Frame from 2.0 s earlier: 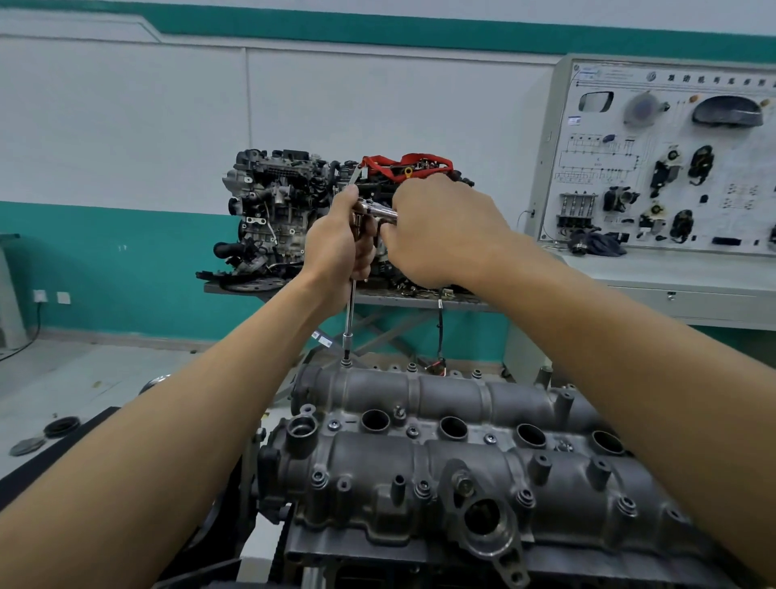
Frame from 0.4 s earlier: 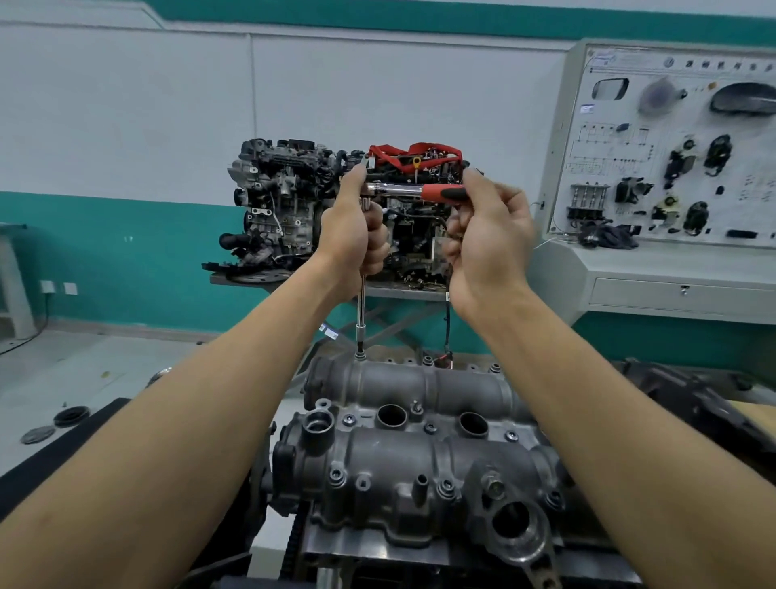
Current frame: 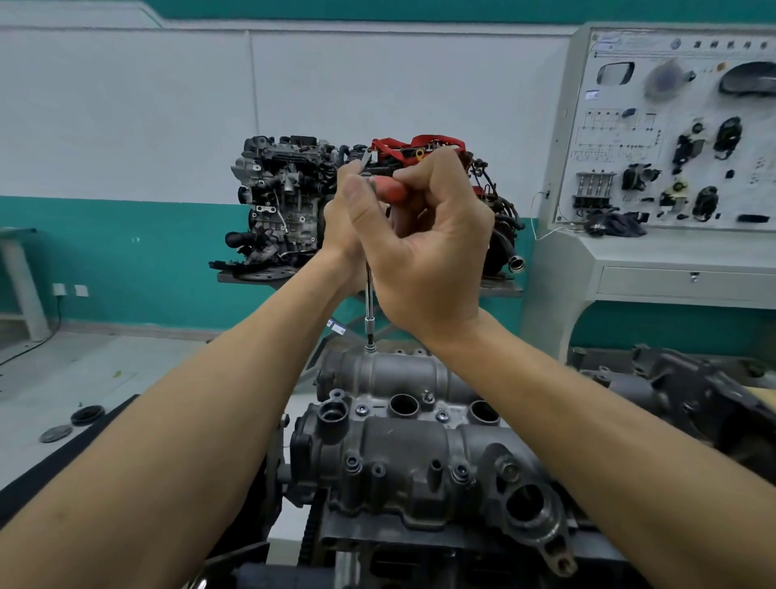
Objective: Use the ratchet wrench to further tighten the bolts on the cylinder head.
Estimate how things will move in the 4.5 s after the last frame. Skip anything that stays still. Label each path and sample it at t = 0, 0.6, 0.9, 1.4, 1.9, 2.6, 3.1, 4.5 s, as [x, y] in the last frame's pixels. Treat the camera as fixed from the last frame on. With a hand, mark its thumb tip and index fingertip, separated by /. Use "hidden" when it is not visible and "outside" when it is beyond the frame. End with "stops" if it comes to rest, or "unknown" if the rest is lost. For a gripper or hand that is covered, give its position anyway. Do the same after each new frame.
red-handled ratchet wrench with extension bar: [373, 194] [368, 217] [370, 218] [368, 212] [456, 221] [444, 231] [439, 233] [455, 243]
right hand: [359, 183]/[395, 203] [460, 153]/[465, 170] [494, 163]/[488, 175] [505, 159]/[496, 171] [606, 145]/[589, 163] [560, 168]/[549, 200] [461, 197]/[425, 172] [457, 211]/[438, 197]

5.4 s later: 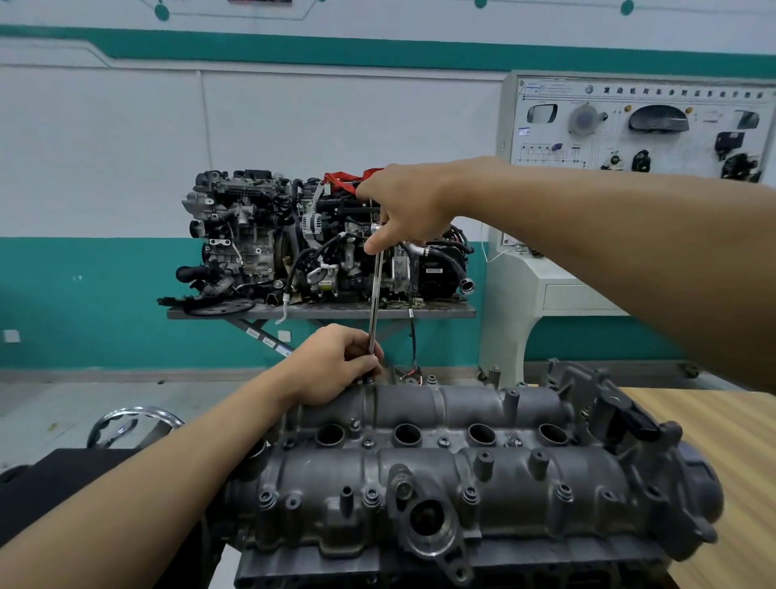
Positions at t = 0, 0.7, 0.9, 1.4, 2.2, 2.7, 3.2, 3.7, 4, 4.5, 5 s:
red-handled ratchet wrench with extension bar: [376, 281] [370, 249] [420, 261] [450, 273] [456, 277] [444, 280] [437, 280] [436, 281] [442, 280] [442, 256] [526, 274]
left hand: [373, 359]/[378, 364] [385, 344]/[387, 342] [422, 357]/[420, 356] [441, 363]/[440, 359] [443, 364]/[443, 363] [441, 363]/[440, 368] [446, 354]/[442, 367] [441, 360]/[439, 365] [443, 357]/[439, 366] [430, 331]/[428, 340] [495, 348]/[502, 346]
right hand: [362, 251]/[378, 215] [349, 210]/[353, 180] [403, 214]/[416, 225] [448, 226]/[460, 245] [454, 232]/[497, 249] [441, 238]/[468, 250] [422, 245]/[473, 243] [418, 237]/[462, 243] [429, 245]/[445, 249] [435, 217]/[464, 228] [522, 235]/[581, 243]

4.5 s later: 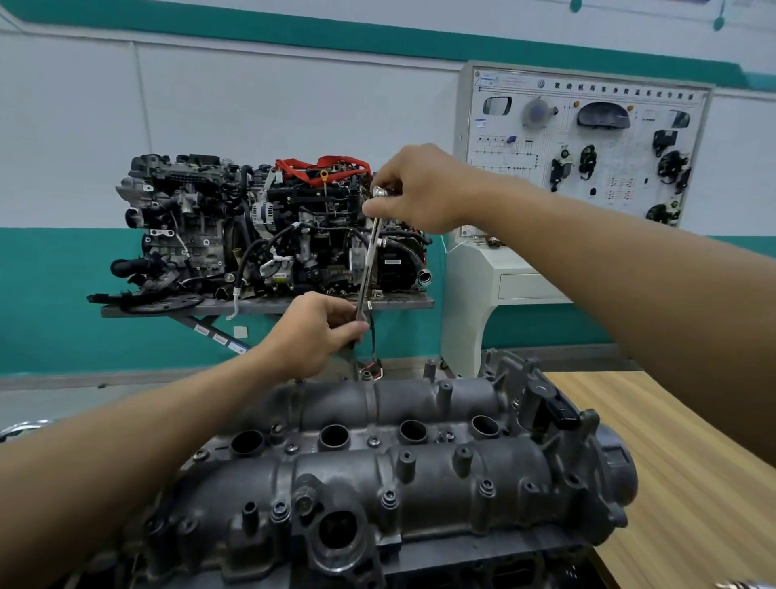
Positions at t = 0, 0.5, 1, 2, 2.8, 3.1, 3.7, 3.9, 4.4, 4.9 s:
red-handled ratchet wrench with extension bar: [372, 245] [457, 264] [448, 270] [454, 271] [454, 277] [450, 276] [449, 279] [442, 274] [452, 244] [612, 272]
left hand: [364, 325]/[362, 334] [430, 341]/[437, 338] [441, 350]/[441, 353] [438, 351]/[445, 354] [447, 346]/[446, 359] [442, 344]/[444, 356] [441, 348]/[445, 351] [440, 351]/[441, 350] [437, 324]/[441, 319] [507, 342]/[516, 343]
right hand: [361, 204]/[392, 216] [449, 224]/[509, 232] [433, 231]/[490, 229] [454, 234]/[503, 237] [454, 251]/[446, 225] [441, 240]/[480, 239] [436, 238]/[488, 235] [427, 236]/[447, 229] [441, 201]/[450, 192] [659, 212]/[669, 264]

